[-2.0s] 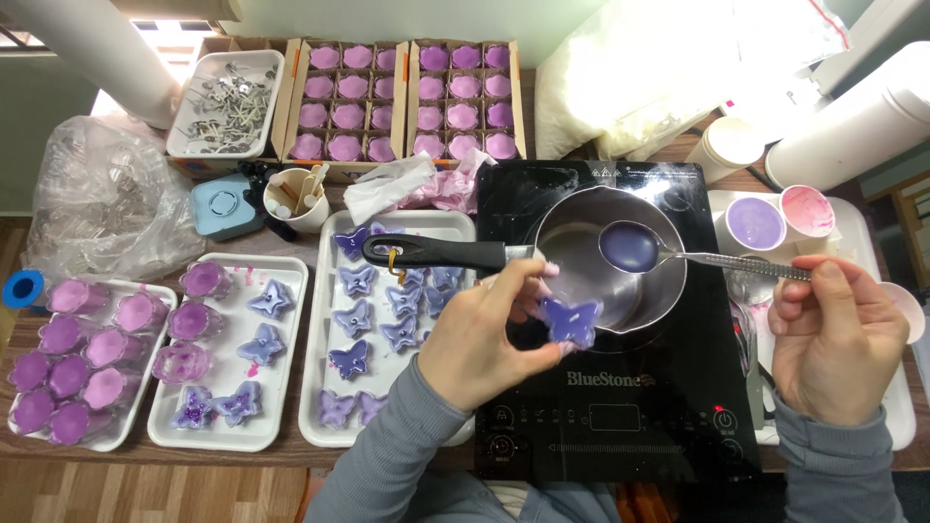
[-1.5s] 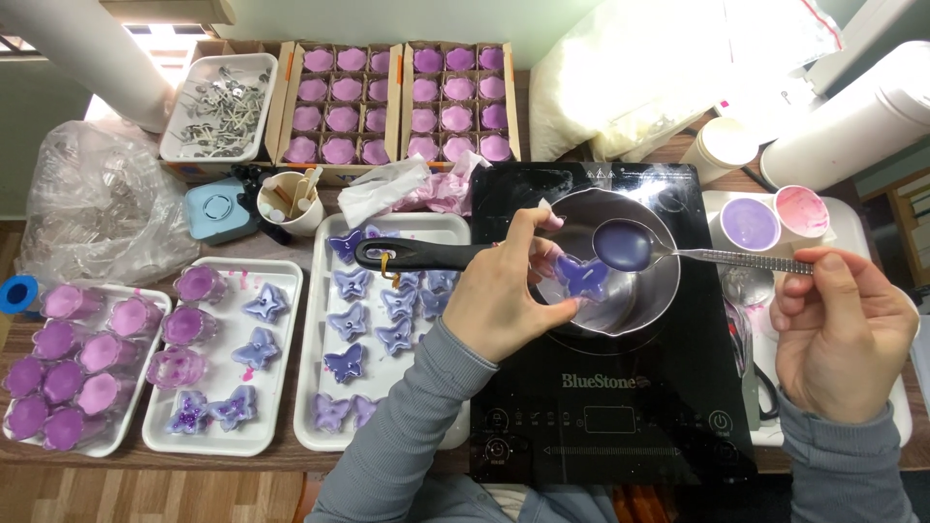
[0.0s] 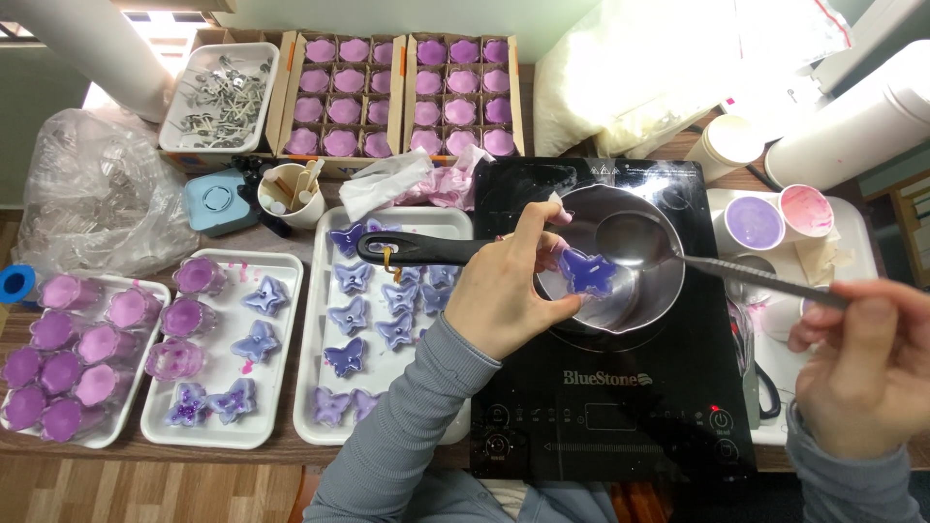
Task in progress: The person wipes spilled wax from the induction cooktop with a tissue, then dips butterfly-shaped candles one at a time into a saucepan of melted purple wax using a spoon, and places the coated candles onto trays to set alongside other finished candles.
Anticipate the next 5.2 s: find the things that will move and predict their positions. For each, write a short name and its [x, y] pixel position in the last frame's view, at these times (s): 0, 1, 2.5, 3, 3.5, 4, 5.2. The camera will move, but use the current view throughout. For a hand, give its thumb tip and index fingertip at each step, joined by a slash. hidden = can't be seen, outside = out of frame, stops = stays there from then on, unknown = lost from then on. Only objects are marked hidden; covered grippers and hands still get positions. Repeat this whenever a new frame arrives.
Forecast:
metal spoon: [712, 266] [657, 261] [622, 270] stops
dark purple butterfly candle: [589, 272] [558, 279] [414, 354] [380, 361] [365, 366] [371, 365] [375, 363]
left hand: [584, 301]/[561, 212] [557, 307]/[527, 228] [421, 379]/[382, 308] [386, 394]/[354, 322] [366, 393]/[340, 336] [361, 392]/[343, 341] [342, 374]/[310, 343]
right hand: [862, 304]/[840, 303] [720, 264]/[713, 254] [438, 384]/[422, 312] [399, 394]/[385, 334] [384, 393]/[371, 339] [389, 388]/[373, 341] [390, 382]/[379, 329]

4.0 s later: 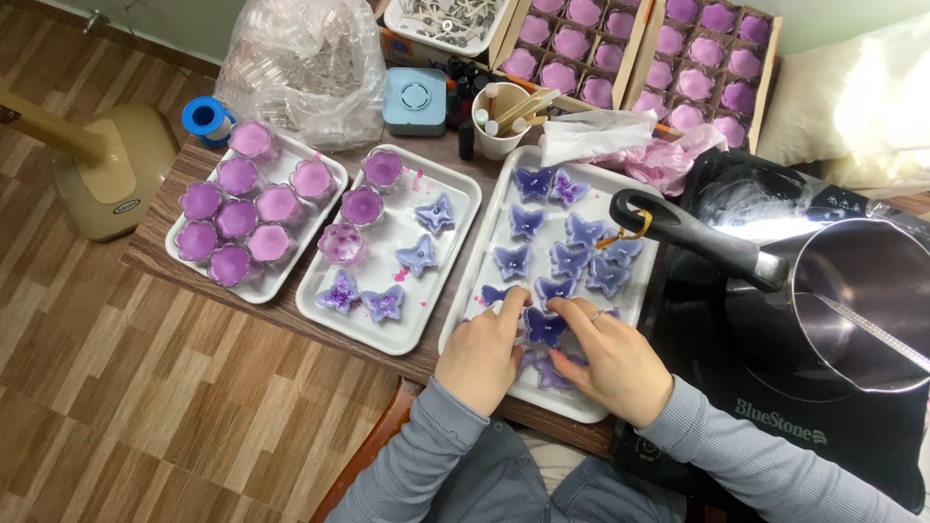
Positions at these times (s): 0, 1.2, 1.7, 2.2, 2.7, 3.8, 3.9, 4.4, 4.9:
light purple butterfly candle: [551, 372] [551, 372] [551, 372] [551, 372] [551, 372] [648, 385] [657, 385] [685, 387] [703, 382]
left hand: [521, 348]/[523, 293] [514, 326]/[493, 284] [515, 326]/[496, 288] [534, 357]/[534, 329] [533, 353]/[531, 322] [649, 402]/[637, 379] [658, 404]/[645, 383] [684, 410]/[676, 393] [706, 328]/[694, 294]
right hand: [551, 355]/[553, 304] [545, 348]/[554, 293] [544, 351]/[549, 299] [564, 391]/[558, 337] [569, 394]/[556, 335] [688, 410]/[681, 351] [696, 412]/[689, 353] [712, 420]/[717, 362] [887, 429]/[902, 424]

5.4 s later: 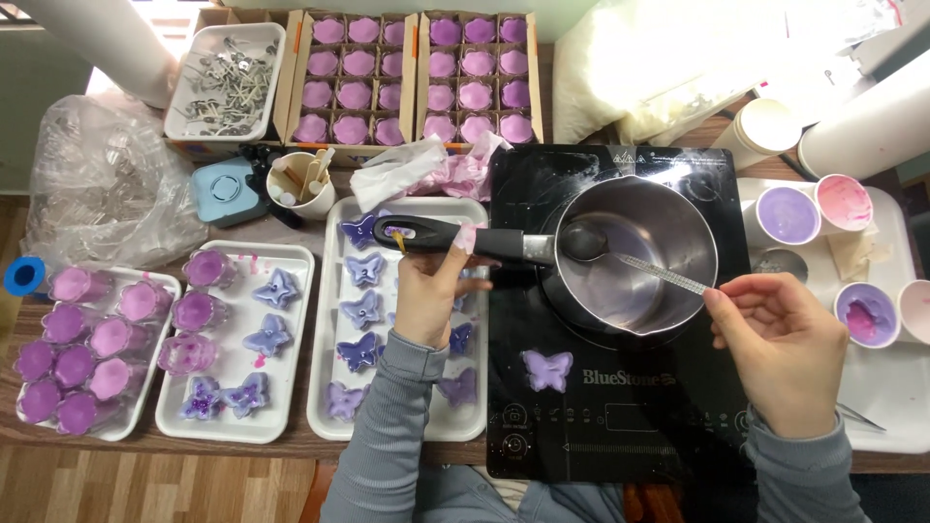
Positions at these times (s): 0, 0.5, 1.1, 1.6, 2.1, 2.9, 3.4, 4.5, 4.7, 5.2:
metal spoon: [648, 269] [660, 265] [707, 292] [690, 307] [660, 317] [692, 291] [691, 289] [713, 277] [730, 271] [729, 275]
steel saucepan with black handle: [634, 256] [645, 273] [636, 284] [641, 278] [644, 270] [633, 251] stops
light purple butterfly candle: [546, 369] [546, 369] [546, 369] [546, 369] [546, 369] [546, 369] [546, 369] [567, 324] [579, 302] [606, 284]
left hand: [469, 238]/[477, 235] [474, 261]/[465, 237] [455, 276]/[439, 246] [468, 285]/[451, 253] [489, 290]/[480, 260] [471, 254]/[473, 240] [521, 344]/[502, 290] [560, 358]/[546, 294] [573, 334]/[557, 272] [605, 311]/[585, 254]
right hand: [711, 298]/[725, 287] [691, 285]/[701, 262] [783, 309]/[777, 294] [760, 309]/[750, 308] [730, 328]/[712, 322] [793, 306]/[768, 309] [796, 305]/[771, 307] [834, 299]/[810, 306] [863, 292]/[837, 302] [867, 288]/[837, 300]

